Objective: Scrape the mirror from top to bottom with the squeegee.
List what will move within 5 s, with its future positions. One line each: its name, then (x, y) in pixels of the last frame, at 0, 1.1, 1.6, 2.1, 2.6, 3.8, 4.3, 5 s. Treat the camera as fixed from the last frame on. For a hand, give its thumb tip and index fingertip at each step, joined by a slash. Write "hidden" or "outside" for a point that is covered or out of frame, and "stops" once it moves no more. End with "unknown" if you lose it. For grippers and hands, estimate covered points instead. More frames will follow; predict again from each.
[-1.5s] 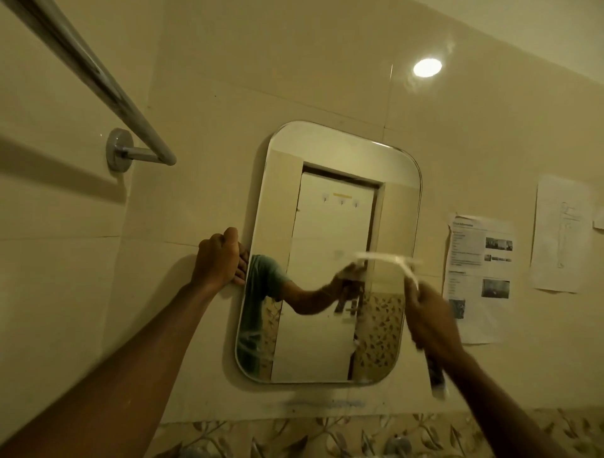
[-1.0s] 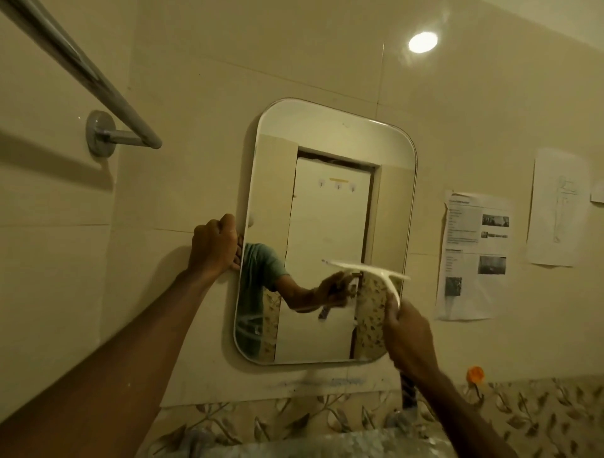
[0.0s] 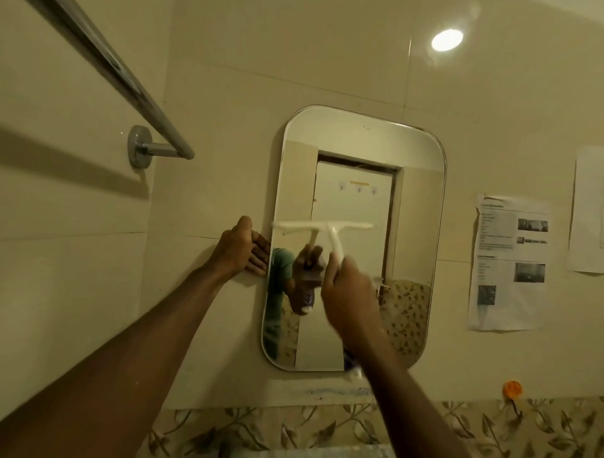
left hand: (249, 222)/(270, 250) (268, 229)/(272, 258) (262, 232)/(268, 262) (258, 236)/(267, 261) (260, 235)/(265, 262) (260, 224)/(270, 252) (246, 226)/(269, 255) (256, 224)/(266, 251)
right hand: (327, 259)/(326, 269) (397, 263)/(387, 283) (434, 247)/(425, 273) (432, 314)/(417, 333) (403, 361)/(391, 389) (355, 274)/(342, 299) (332, 192)/(323, 211) (394, 138)/(385, 166)

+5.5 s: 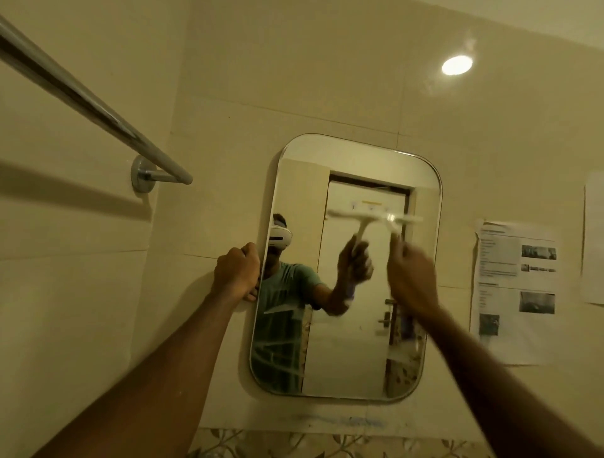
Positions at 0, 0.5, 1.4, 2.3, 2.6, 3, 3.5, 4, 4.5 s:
left hand: (248, 245)/(257, 271) (249, 245)/(253, 269) (243, 251)/(258, 276) (239, 251)/(259, 277) (247, 249)/(257, 279) (254, 262)/(260, 284) (255, 268)/(261, 286) (252, 274)/(260, 291) (251, 276)/(258, 295)
right hand: (394, 234)/(385, 260) (401, 314)/(389, 336) (348, 270)/(336, 291) (304, 370)/(295, 393) (322, 313)/(311, 334) (341, 337)/(327, 366) (362, 383)/(352, 413) (400, 398)/(390, 431) (396, 420)/(386, 457)

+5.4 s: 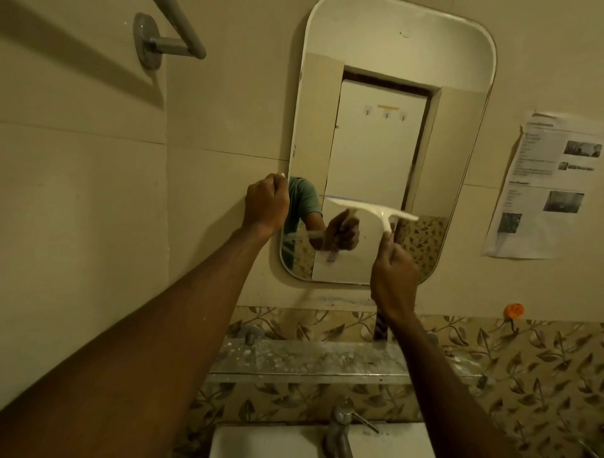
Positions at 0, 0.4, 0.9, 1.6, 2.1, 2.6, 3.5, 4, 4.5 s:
left hand: (279, 173)/(284, 195) (278, 173)/(285, 194) (271, 161)/(286, 196) (262, 158)/(285, 191) (267, 167)/(285, 193) (268, 170)/(285, 193) (276, 173)/(289, 195) (270, 181)/(289, 200) (274, 183)/(288, 202)
right hand: (387, 235)/(371, 264) (349, 295)/(338, 323) (327, 307)/(318, 332) (343, 219)/(331, 244) (327, 295)/(323, 316) (342, 289)/(335, 309) (432, 267)/(413, 291) (411, 268)/(392, 290) (382, 276)/(363, 299)

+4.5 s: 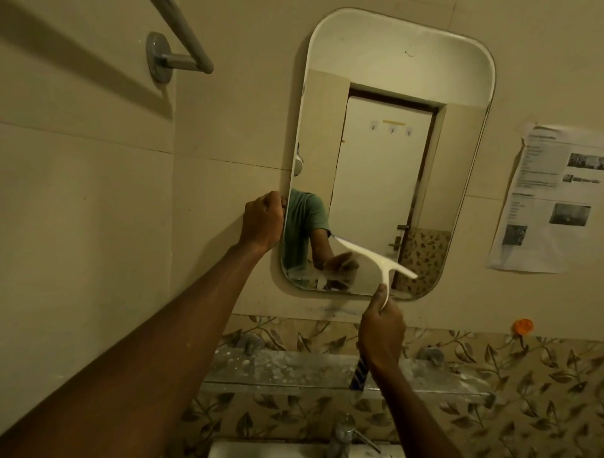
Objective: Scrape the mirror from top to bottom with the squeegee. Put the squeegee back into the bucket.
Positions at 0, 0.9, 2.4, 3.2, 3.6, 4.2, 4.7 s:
left hand: (276, 190)/(290, 210) (273, 193)/(286, 212) (277, 218)/(287, 232) (282, 220)/(283, 225) (282, 229)/(280, 233) (294, 234)/(286, 236) (322, 265)/(298, 250)
right hand: (383, 285)/(364, 308) (305, 281)/(313, 295) (329, 277)/(338, 303) (396, 281)/(401, 304) (355, 271)/(357, 289) (429, 299)/(437, 317) (465, 310)/(472, 322)

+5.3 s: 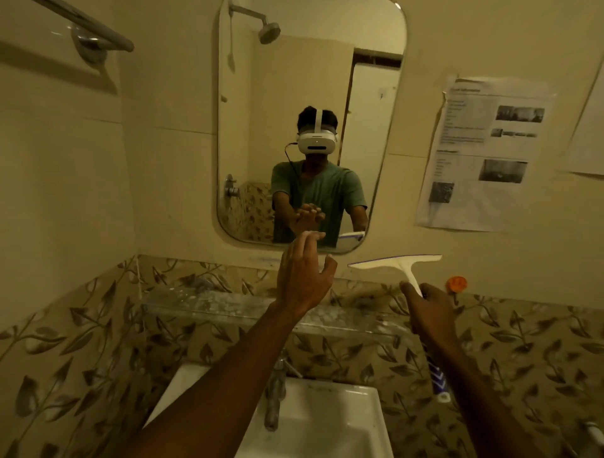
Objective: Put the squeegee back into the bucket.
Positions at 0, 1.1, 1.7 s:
left hand: (331, 255)/(323, 233) outside outside
right hand: (404, 281)/(402, 302) outside outside

